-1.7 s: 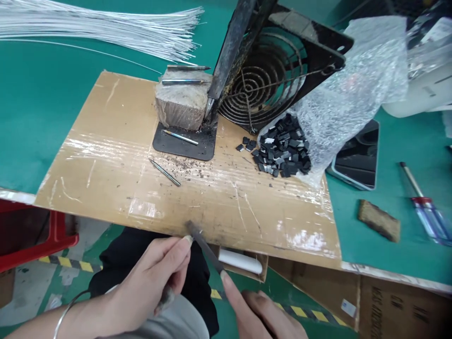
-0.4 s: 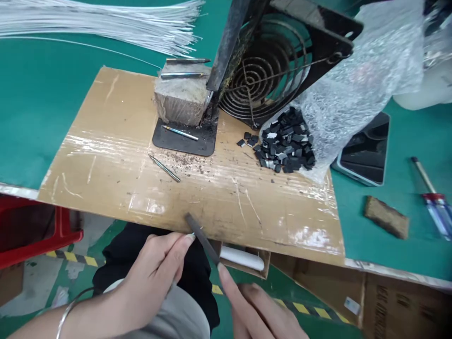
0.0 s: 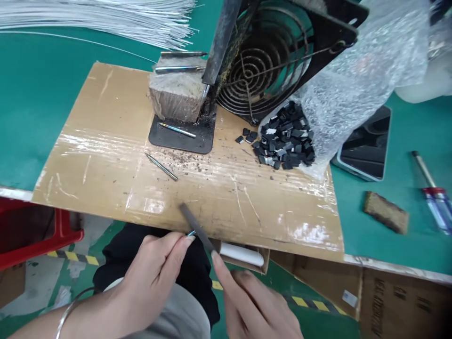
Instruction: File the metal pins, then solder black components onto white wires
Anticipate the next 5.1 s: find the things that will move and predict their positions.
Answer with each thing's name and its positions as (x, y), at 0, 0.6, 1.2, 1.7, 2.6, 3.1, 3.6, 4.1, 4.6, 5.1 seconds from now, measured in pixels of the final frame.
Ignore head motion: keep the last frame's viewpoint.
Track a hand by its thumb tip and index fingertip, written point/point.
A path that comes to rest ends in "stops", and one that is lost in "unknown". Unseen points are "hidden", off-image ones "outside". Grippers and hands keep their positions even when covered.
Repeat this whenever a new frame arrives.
flat metal file: (200, 233) (195, 220) (198, 225) (195, 215) (205, 241) (196, 214) (195, 218) (205, 242) (200, 229) (194, 217)
left hand: (186, 237)/(175, 273) (185, 236)/(174, 271) (185, 233)/(172, 276) (189, 230)/(171, 277) (185, 234)/(173, 272) (184, 235)/(173, 271) (185, 237)/(173, 272) (186, 235)/(172, 275) (188, 229)/(169, 280) (187, 231)/(171, 275)
right hand: (236, 273)/(224, 253) (229, 269)/(218, 247) (235, 270)/(223, 250) (230, 263)/(222, 248) (234, 268)/(222, 251) (231, 264)/(223, 248) (228, 267)/(216, 246) (237, 276)/(225, 255) unknown

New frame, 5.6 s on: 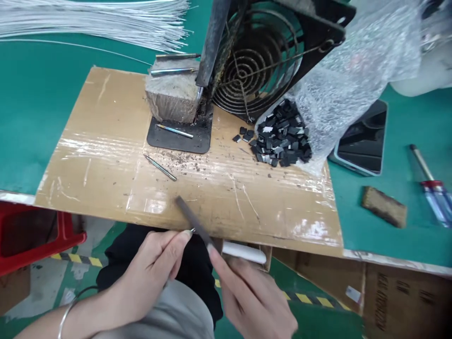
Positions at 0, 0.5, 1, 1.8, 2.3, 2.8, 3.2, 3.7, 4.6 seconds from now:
flat metal file: (197, 226) (202, 240) (193, 215) (191, 208) (198, 228) (206, 240) (204, 239) (192, 207) (200, 236)
right hand: (231, 261)/(221, 248) (234, 268)/(222, 252) (231, 263)/(220, 249) (224, 259)/(214, 246) (228, 265)/(211, 247) (234, 271)/(222, 254) (232, 273)/(214, 253) (228, 263)/(207, 244) (227, 267)/(213, 252)

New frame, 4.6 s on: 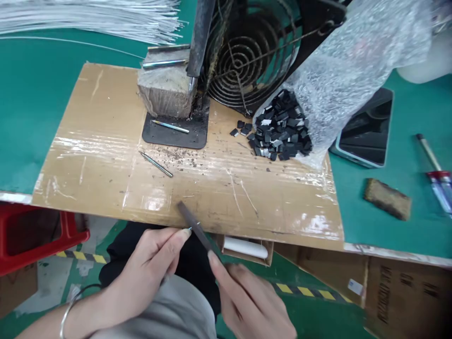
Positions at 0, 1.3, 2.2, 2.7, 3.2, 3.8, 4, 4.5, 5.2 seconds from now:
flat metal file: (198, 232) (197, 220) (193, 211) (203, 239) (198, 225) (194, 215) (196, 218) (193, 200) (189, 206)
left hand: (186, 227)/(170, 270) (181, 233)/(172, 262) (181, 234)/(174, 261) (185, 234)/(173, 266) (179, 235)/(173, 263) (181, 234)/(171, 263) (179, 235)/(172, 263) (180, 234)/(174, 265) (182, 233)/(177, 264)
right hand: (226, 262)/(210, 247) (227, 261)/(214, 245) (228, 258)/(217, 245) (232, 264)/(220, 252) (231, 262)/(222, 250) (227, 258)/(216, 244) (228, 259)/(219, 245) (226, 247)/(220, 232) (226, 257)/(214, 242)

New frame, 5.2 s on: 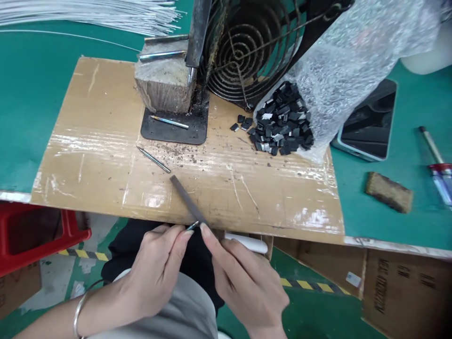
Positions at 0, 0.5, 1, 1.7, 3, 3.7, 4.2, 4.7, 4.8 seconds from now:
flat metal file: (190, 204) (199, 229) (200, 228) (204, 238) (201, 222) (214, 238) (201, 231) (191, 206) (192, 205)
right hand: (227, 254)/(216, 239) (229, 261)/(217, 245) (230, 261)/(218, 247) (235, 267)/(224, 254) (234, 257)/(222, 244) (246, 277)/(237, 266) (231, 263)/(219, 247) (227, 252)/(215, 237) (227, 252)/(216, 238)

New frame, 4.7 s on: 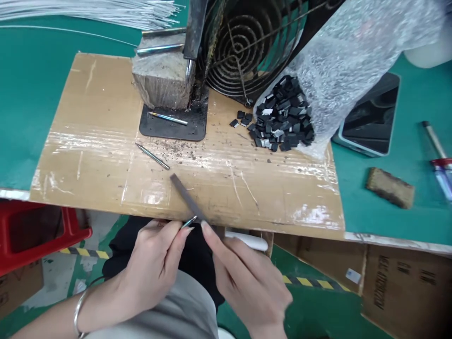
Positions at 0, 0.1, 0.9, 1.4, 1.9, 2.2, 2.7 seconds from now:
flat metal file: (191, 202) (191, 202) (194, 202) (213, 221) (209, 221) (206, 220) (200, 222)
right hand: (227, 248)/(214, 233) (227, 248)/(215, 234) (229, 242)/(222, 231) (245, 256)/(239, 246) unknown

